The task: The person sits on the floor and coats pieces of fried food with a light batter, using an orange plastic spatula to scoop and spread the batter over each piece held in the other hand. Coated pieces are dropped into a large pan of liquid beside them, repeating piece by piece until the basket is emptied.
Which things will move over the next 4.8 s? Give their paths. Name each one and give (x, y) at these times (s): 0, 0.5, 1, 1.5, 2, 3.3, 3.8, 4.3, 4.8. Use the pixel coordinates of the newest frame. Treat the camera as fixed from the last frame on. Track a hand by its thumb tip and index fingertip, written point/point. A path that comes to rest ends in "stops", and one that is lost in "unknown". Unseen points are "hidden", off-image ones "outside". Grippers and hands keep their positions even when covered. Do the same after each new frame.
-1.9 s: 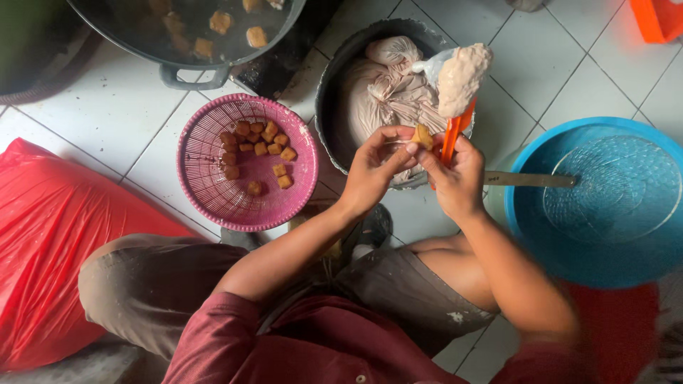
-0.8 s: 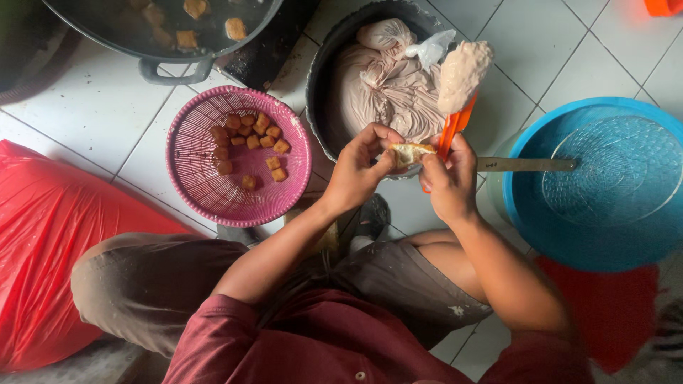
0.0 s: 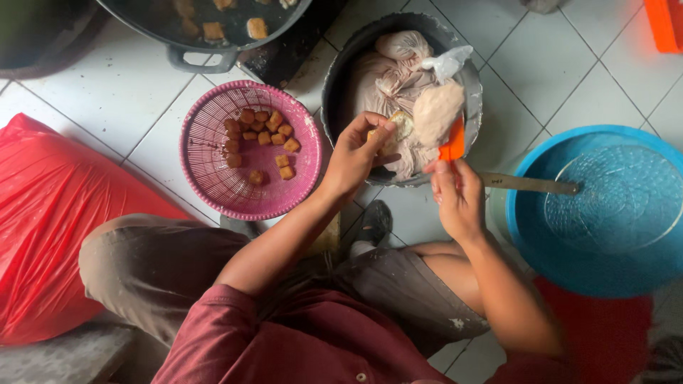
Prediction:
orange plastic spatula: (451, 139) (453, 143) (441, 151) (452, 132) (464, 133) (463, 146) (470, 143) (457, 156) (460, 160)
fried tofu cube: (388, 134) (408, 122) (392, 115) (314, 79) hidden hidden hidden hidden hidden
fried tofu cube: (282, 161) (282, 161) (282, 161) (282, 161) (282, 161) (425, 168) (435, 180) (419, 141) (418, 144)
left hand: (391, 130)/(393, 130) (397, 152)/(402, 109) (393, 134)/(390, 111) (317, 69)/(323, 68) (256, 102)/(256, 104) (420, 180)/(414, 160) (414, 174)/(426, 168) (410, 156)/(406, 144) (406, 169)/(409, 124)
right hand: (436, 165)/(431, 173) (462, 156)/(466, 140) (454, 166)/(456, 155) (454, 158)/(436, 156) (469, 157)/(442, 161) (424, 179)/(429, 174) (451, 179)/(441, 177) (457, 174)/(435, 181) (463, 171)/(469, 152)

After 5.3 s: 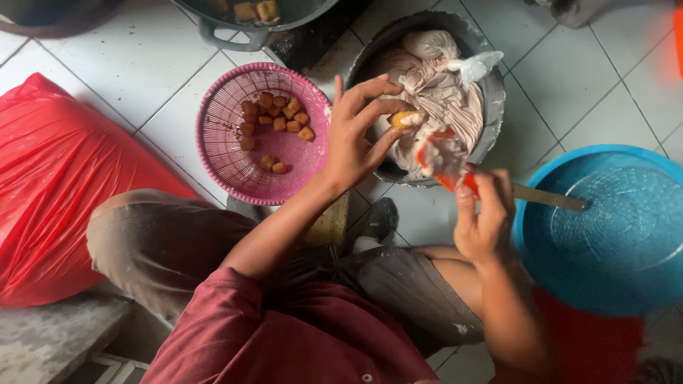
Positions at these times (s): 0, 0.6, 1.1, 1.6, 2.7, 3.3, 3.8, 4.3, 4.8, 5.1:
orange plastic spatula: (452, 171) (452, 156) (484, 169) (484, 155) (496, 152) (506, 149) (484, 165) (476, 166) (468, 153) (431, 167)
fried tofu cube: (404, 119) (328, 74) hidden hidden hidden hidden hidden hidden hidden hidden
fried tofu cube: (280, 167) (280, 167) hidden hidden (441, 176) (448, 183) (426, 156) (448, 157) (390, 122) (400, 136)
left hand: (402, 132)/(400, 112) (322, 69)/(331, 66) (290, 114)/(281, 104) (309, 135)/(306, 133) (434, 181)/(437, 170) (433, 175)/(441, 171) (431, 157)/(429, 156) (431, 188)/(445, 137) (399, 134)/(395, 109) (392, 133)/(401, 113)
right hand: (462, 185)/(464, 170) (453, 182)/(428, 178) (490, 187)/(460, 199) (486, 179)/(462, 191) (449, 185)/(452, 182) (462, 184)/(462, 177) (474, 182)/(449, 186) (478, 182)/(477, 170) (475, 176)/(480, 161) (451, 189)/(454, 174)

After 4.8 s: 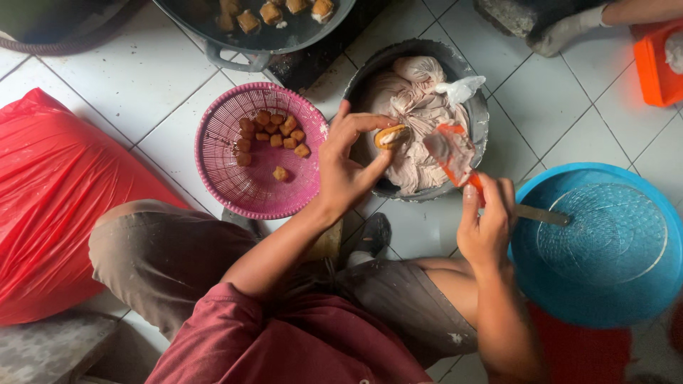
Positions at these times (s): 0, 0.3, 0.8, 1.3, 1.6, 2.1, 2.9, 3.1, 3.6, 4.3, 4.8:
orange plastic spatula: (459, 167) (425, 180) (449, 162) (455, 167) (463, 167) (465, 162) (491, 166) (489, 165) (441, 172) (457, 175) (447, 180)
fried tofu cube: (391, 137) (395, 150) (356, 126) hidden hidden hidden hidden hidden hidden hidden hidden
fried tofu cube: (280, 173) (280, 173) (280, 173) (280, 173) (310, 159) (381, 128) (444, 194) (438, 192) (425, 155) (418, 153) (396, 129)
left hand: (396, 148)/(392, 126) (389, 148)/(398, 129) (361, 120)/(364, 120) (299, 81)/(293, 62) (298, 173)/(288, 150) (381, 144)/(376, 130) (428, 200)/(428, 179) (427, 191)/(434, 182) (415, 165)/(415, 151) (416, 170)/(418, 134) (390, 145)/(391, 116)
right hand: (465, 188)/(469, 174) (444, 200)/(446, 187) (453, 192)/(431, 190) (457, 190)/(430, 194) (466, 189)/(438, 196) (445, 192)/(437, 194) (455, 200)/(452, 194) (448, 196)/(449, 191) (444, 193)/(427, 196) (464, 192)/(471, 173) (452, 194)/(457, 174)

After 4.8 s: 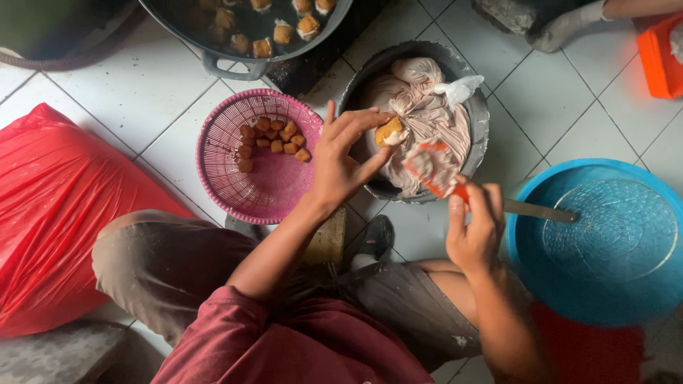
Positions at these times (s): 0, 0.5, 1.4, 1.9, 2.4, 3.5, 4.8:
orange plastic spatula: (446, 181) (403, 182) (437, 158) (423, 170) (404, 144) (477, 136) (474, 151)
fried tofu cube: (390, 132) (377, 124) hidden hidden hidden hidden hidden
fried tofu cube: hidden hidden hidden hidden hidden (290, 140) (437, 187)
left hand: (387, 147)/(387, 119) (377, 136)/(379, 121) (303, 155)/(299, 149) (311, 177)/(310, 174) (307, 173)/(305, 171) (307, 139)/(297, 127) (428, 187)/(444, 174)
right hand: (452, 195)/(456, 175) (422, 202)/(412, 197) (442, 187)/(434, 189) (428, 179)/(426, 185) (399, 146)/(393, 142) (463, 162)/(468, 161) (455, 182)/(450, 181)

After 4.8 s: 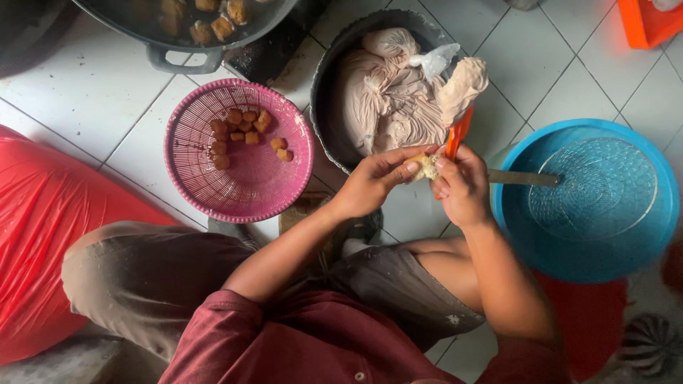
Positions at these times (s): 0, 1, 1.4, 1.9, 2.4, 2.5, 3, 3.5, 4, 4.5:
orange plastic spatula: (458, 125) (440, 142) (427, 151) (412, 140) (465, 126) (470, 128) (465, 122) (459, 133) (463, 134) (468, 130)
fried tofu cube: (424, 165) (390, 128) (362, 121) (287, 83) hidden hidden hidden hidden hidden hidden
fried tofu cube: (277, 144) (277, 144) (277, 144) (277, 144) (277, 144) (277, 144) (275, 129) (420, 161) (420, 167) (416, 168)
left hand: (414, 167)/(430, 152) (386, 152)/(391, 105) (371, 136)/(368, 117) (287, 76)/(292, 73) (279, 114)/(264, 102) (288, 141)/(266, 120) (284, 123)/(277, 124) (418, 170)/(427, 156) (404, 157)/(409, 160) (405, 159)/(417, 160)
right hand: (441, 159)/(436, 158) (453, 152)/(456, 135) (450, 160)/(455, 144) (429, 160)/(422, 153) (469, 150)/(441, 155) (476, 151)/(448, 156) (458, 157)/(445, 157) (429, 175)/(433, 166) (439, 172)/(436, 169) (439, 168)/(441, 161)

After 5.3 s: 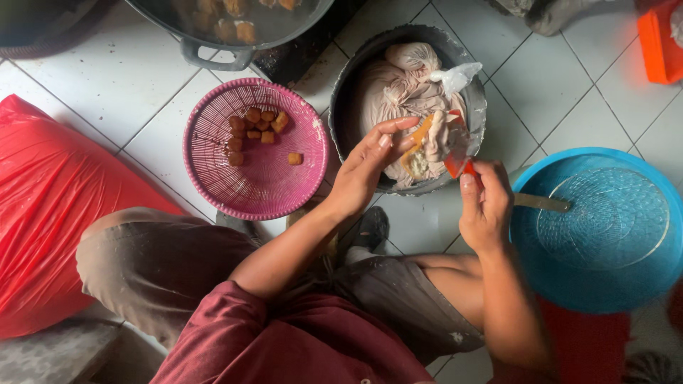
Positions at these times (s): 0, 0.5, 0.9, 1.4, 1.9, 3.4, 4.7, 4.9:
orange plastic spatula: (458, 158) (450, 160) (420, 165) (425, 154) (461, 155) (487, 147) (450, 161) (448, 165)
fried tofu cube: (420, 144) (383, 125) (377, 131) (271, 0) hidden hidden hidden hidden
fried tofu cube: (295, 159) (295, 159) (295, 159) hidden hidden (442, 189) (418, 151) (409, 152)
left hand: (393, 146)/(407, 125) (394, 142)/(386, 116) (376, 137)/(375, 121) (269, 62)/(269, 36) (304, 141)/(286, 129) (430, 179)/(440, 177) (397, 156)/(410, 140) (407, 172)/(406, 139)
right hand: (465, 174)/(465, 163) (466, 176)/(469, 161) (438, 187)/(433, 181) (445, 180)/(432, 180) (468, 178)/(445, 187) (467, 185)/(456, 183) (458, 180)/(457, 172) (460, 183)/(464, 168)

